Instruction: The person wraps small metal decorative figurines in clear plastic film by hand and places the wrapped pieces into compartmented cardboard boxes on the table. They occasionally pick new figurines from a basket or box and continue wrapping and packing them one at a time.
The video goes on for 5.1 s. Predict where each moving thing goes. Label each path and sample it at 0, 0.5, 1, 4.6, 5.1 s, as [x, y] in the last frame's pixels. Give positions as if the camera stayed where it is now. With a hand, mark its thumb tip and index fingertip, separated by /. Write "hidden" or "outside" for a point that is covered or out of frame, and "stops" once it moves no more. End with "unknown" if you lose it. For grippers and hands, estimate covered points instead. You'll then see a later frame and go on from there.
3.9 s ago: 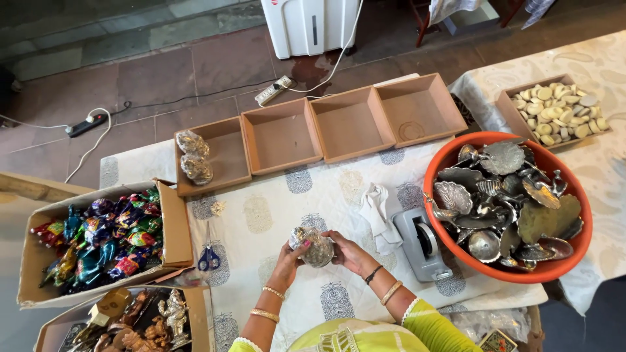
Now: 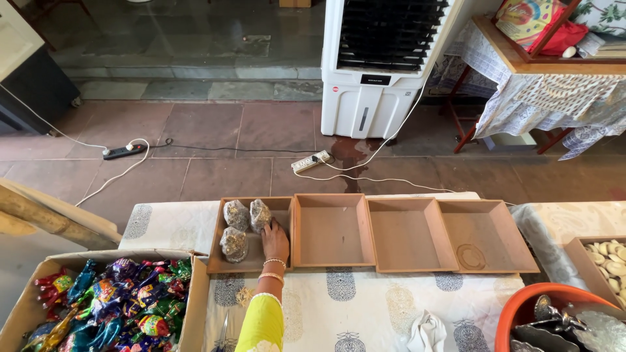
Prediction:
plastic-wrapped figurine: [260, 216] [246, 215] stops
left hand: [280, 234]/[277, 225] [290, 251]/[281, 238] outside outside outside

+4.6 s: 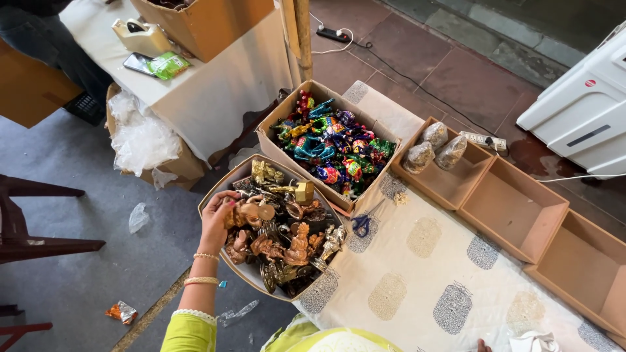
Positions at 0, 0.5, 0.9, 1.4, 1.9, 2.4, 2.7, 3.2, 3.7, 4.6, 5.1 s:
copper seated deity figurine: [252, 211] [234, 216] [252, 222] [365, 296] [425, 331] [411, 320] [407, 304] [403, 301] [410, 315] [395, 336] [412, 331]
white wiping cloth: [533, 342] [533, 342] [533, 342] [533, 342] [533, 342] outside [474, 351] [465, 327] [470, 331] outside [480, 348]
left hand: [233, 201]/[234, 195] [222, 204]/[242, 200] [248, 203]/[261, 206] [368, 274]/[379, 282] [424, 298]/[440, 315] [421, 302]/[429, 319] [411, 283]/[415, 292] [410, 287]/[417, 290] [425, 294]/[434, 304] [420, 321]/[416, 326] [433, 318]/[436, 331]

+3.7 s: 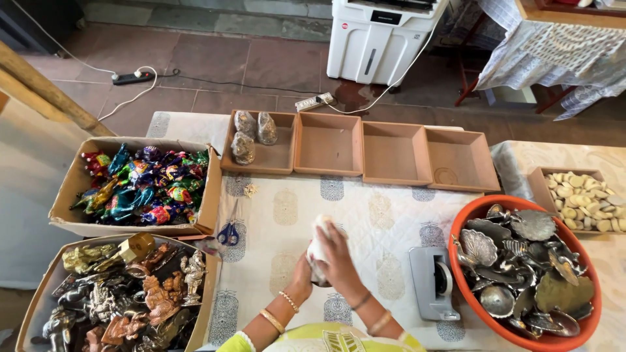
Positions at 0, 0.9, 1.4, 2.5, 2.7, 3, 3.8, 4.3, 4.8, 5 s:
copper seated deity figurine: [319, 266] [325, 290] [326, 277] [327, 257] [328, 250] [331, 249] [328, 243] [327, 240] [325, 247] [326, 249]
white wiping cloth: [321, 246] [330, 274] [358, 250] [366, 259] [346, 252] [356, 260] [326, 228] [348, 265] [339, 265] [341, 267]
left hand: [310, 242]/[325, 243] [325, 264]/[330, 270] [323, 255]/[335, 262] [318, 239]/[332, 245] [320, 233]/[334, 235] [315, 232]/[331, 236] [313, 232]/[335, 237] [310, 228]/[336, 233] [314, 229]/[337, 234] [312, 226]/[332, 230]
right hand: [313, 253]/[318, 228] [330, 262]/[328, 257] [379, 238]/[365, 236] [376, 255]/[376, 243] [341, 262]/[345, 245] [361, 262]/[358, 253] [321, 262]/[317, 243] [372, 261]/[370, 252] [337, 266]/[342, 253] [348, 256]/[347, 247]

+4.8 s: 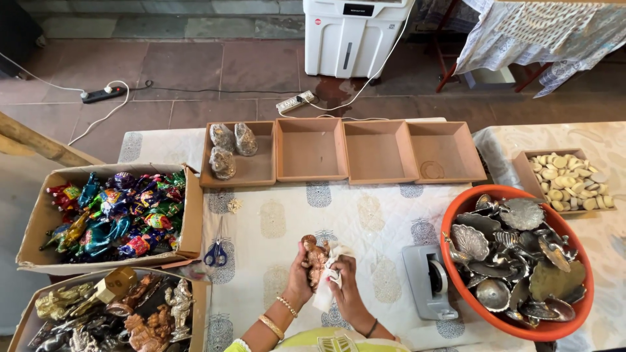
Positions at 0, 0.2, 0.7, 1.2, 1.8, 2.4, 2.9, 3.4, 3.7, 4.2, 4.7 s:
copper seated deity figurine: [314, 260] [315, 262] [314, 267] [307, 259] [312, 259] [315, 284] [319, 243] [309, 233] stops
white wiping cloth: [331, 277] [333, 278] [344, 260] [326, 279] [336, 285] [331, 273] [386, 247] [391, 251] stops
left hand: [301, 243]/[325, 245] [298, 241]/[320, 241] [293, 241]/[317, 242] [287, 242]/[308, 241] [295, 239]/[311, 236] [312, 256]/[327, 267] [326, 239]/[315, 231] [317, 235]/[299, 218] [312, 261]/[300, 246] [315, 278]/[311, 263] [318, 283]/[317, 275]
right hand: [327, 280]/[331, 266] [338, 268]/[337, 258] [343, 258]/[340, 251] [314, 297]/[315, 274] [335, 297]/[338, 272] [336, 295]/[330, 276] [379, 270]/[381, 248] [391, 318]/[394, 303] outside outside outside

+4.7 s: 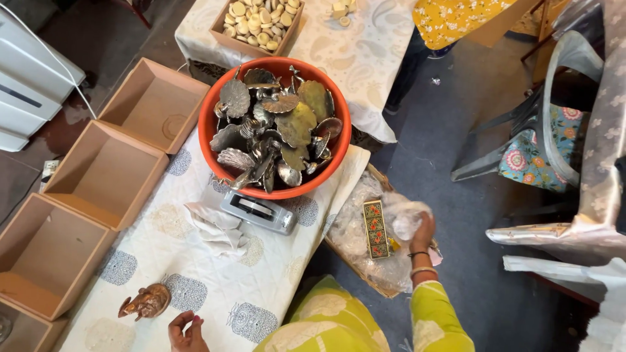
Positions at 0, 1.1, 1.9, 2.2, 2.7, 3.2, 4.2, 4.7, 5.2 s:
clear plastic film sheet: [406, 219] [215, 293] [195, 309] [201, 305] [187, 313] [188, 320] stops
left hand: [197, 317]/[189, 315] [189, 322]/[189, 316] [199, 338]/[197, 335] outside [194, 343]/[166, 324] [194, 349]/[148, 331] outside/[151, 344] [167, 347]/[157, 335] outside/[143, 336]
right hand: [420, 212]/[417, 211] [226, 265]/[222, 267] [203, 293]/[202, 282] [225, 260]/[227, 256] [187, 272]/[181, 264] [209, 291]/[206, 288] [202, 273]/[182, 275] outside/[175, 350] outside

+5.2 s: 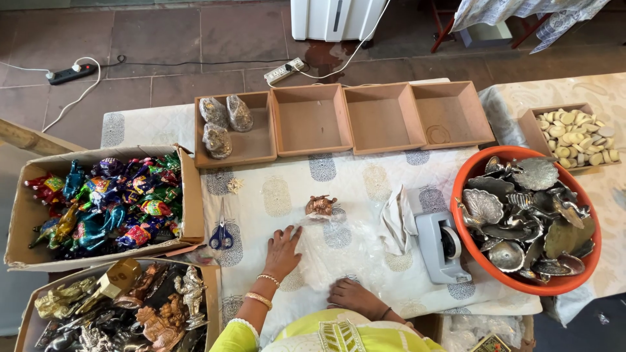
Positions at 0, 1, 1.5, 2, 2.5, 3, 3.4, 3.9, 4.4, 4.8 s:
copper seated deity figurine: [319, 207] [319, 207] [319, 207] [319, 207] [319, 207] [319, 207] [319, 207] [319, 207] [323, 207] [368, 197]
left hand: [299, 256]/[299, 228] [318, 254]/[313, 250] [321, 264]/[313, 220] [323, 263]/[314, 219] [323, 264]/[308, 220] [322, 262]/[310, 224] [323, 258]/[315, 225] [324, 251]/[309, 220] [323, 255]/[308, 220] [322, 251]/[308, 213]
right hand: [329, 309]/[328, 298] [340, 256]/[336, 242] [335, 224]/[338, 223] [332, 224]/[336, 214] [338, 215]/[340, 215] [329, 221]/[335, 214] [347, 204]/[351, 204] [355, 261]/[364, 242] [319, 213]/[324, 192] [370, 190]/[368, 181]

